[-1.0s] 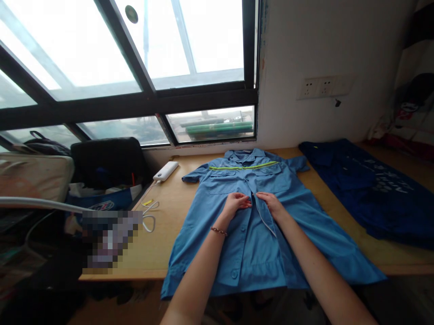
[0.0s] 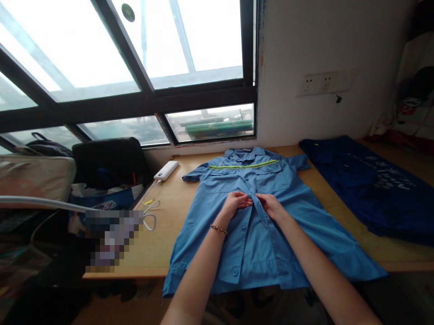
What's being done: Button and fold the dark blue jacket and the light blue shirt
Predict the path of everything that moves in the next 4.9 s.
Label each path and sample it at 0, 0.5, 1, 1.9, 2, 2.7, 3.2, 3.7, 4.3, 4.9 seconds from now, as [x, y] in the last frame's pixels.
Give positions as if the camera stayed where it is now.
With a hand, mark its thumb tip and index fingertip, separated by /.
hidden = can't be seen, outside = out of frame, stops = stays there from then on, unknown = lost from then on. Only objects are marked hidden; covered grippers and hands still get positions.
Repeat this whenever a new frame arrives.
light blue shirt: [254, 213] [254, 213] [254, 212] [253, 212] [254, 212] [253, 212] [255, 212] [255, 212] [256, 211] [253, 202]
left hand: [250, 195]/[248, 197] [251, 197]/[248, 197] [251, 195]/[245, 195] [249, 195]/[242, 193] [249, 195]/[242, 194] [250, 196]/[243, 194] [250, 197]/[243, 194] [251, 199]/[245, 194] [250, 201]/[246, 195] [248, 190]/[246, 185]
right hand: [256, 195]/[256, 197] [252, 198]/[252, 197] [252, 200]/[251, 199] [251, 200]/[249, 194] [251, 200]/[249, 194] [251, 201]/[248, 195] [250, 201]/[248, 197] [251, 202]/[249, 197] [252, 204]/[251, 193] [252, 212]/[254, 209]

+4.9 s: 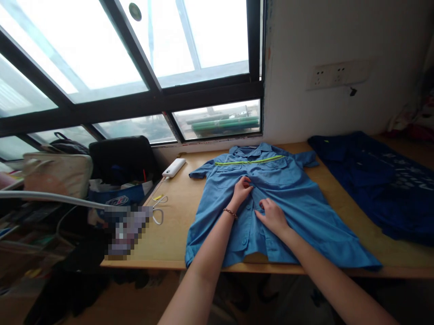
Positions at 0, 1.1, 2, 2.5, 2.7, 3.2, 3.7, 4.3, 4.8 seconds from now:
left hand: [253, 188]/[251, 183] [255, 206]/[251, 205] [259, 200]/[256, 200] [257, 198]/[256, 199] [257, 198]/[257, 199] [259, 200]/[259, 200] [261, 201]/[258, 199] [258, 200]/[255, 197] [257, 201]/[254, 196]
right hand: [257, 210]/[260, 207] [270, 195]/[268, 195] [265, 199]/[265, 204] [265, 199]/[268, 206] [265, 200]/[265, 204] [264, 201]/[262, 199] [261, 205]/[262, 203] [260, 206]/[260, 201] [259, 207]/[260, 200]

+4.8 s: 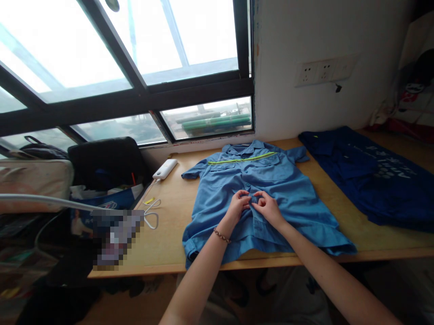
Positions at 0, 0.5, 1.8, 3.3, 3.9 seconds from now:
right hand: [254, 204]/[254, 197] [253, 205]/[252, 197] [255, 200]/[253, 196] [260, 197]/[258, 197] [260, 198]/[257, 198]

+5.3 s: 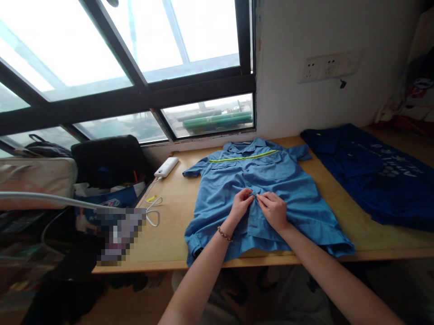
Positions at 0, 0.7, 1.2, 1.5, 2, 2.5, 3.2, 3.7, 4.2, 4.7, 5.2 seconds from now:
left hand: [256, 197]/[253, 195] [255, 197]/[251, 197] [255, 196]/[253, 195] [256, 196]/[254, 196] [256, 196]/[254, 196] [257, 199]/[255, 197] [243, 189]/[245, 180] [239, 189]/[242, 185] [246, 191]/[246, 193] [260, 212]/[258, 207] [256, 197]/[253, 197]
right hand: [260, 199]/[255, 196] [260, 199]/[255, 196] [261, 199]/[255, 196] [261, 197]/[257, 194] [261, 197]/[257, 191] [262, 195]/[259, 194] [259, 192]/[258, 183] [251, 214]/[251, 206] [257, 202]/[256, 203] [269, 191]/[271, 190] [267, 191]/[269, 191]

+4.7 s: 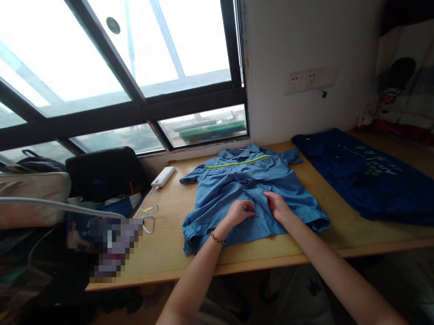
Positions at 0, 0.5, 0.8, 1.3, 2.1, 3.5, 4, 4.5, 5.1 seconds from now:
left hand: [256, 215]/[254, 211] [251, 200]/[248, 201] [251, 203]/[247, 203] [249, 204]/[248, 204] [249, 201]/[248, 201] [250, 201]/[249, 202] [251, 202]/[250, 203] [250, 200]/[248, 203] [247, 200]/[244, 200]
right hand: [264, 194]/[265, 194] [261, 194]/[263, 194] [260, 193]/[264, 194] [256, 198]/[260, 199] [257, 198]/[260, 198] [257, 200]/[258, 200] [255, 200]/[253, 201] [252, 208]/[249, 210] [252, 207]/[248, 207]

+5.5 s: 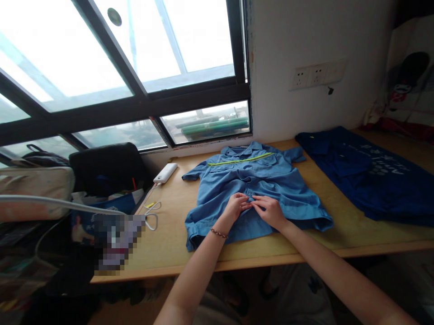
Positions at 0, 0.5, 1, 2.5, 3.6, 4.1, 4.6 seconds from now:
left hand: [249, 199]/[245, 196] [248, 196]/[246, 195] [249, 196]/[246, 195] [118, 248]/[115, 244] [240, 206]/[241, 209] [255, 197]/[251, 204] [256, 196]/[256, 202]

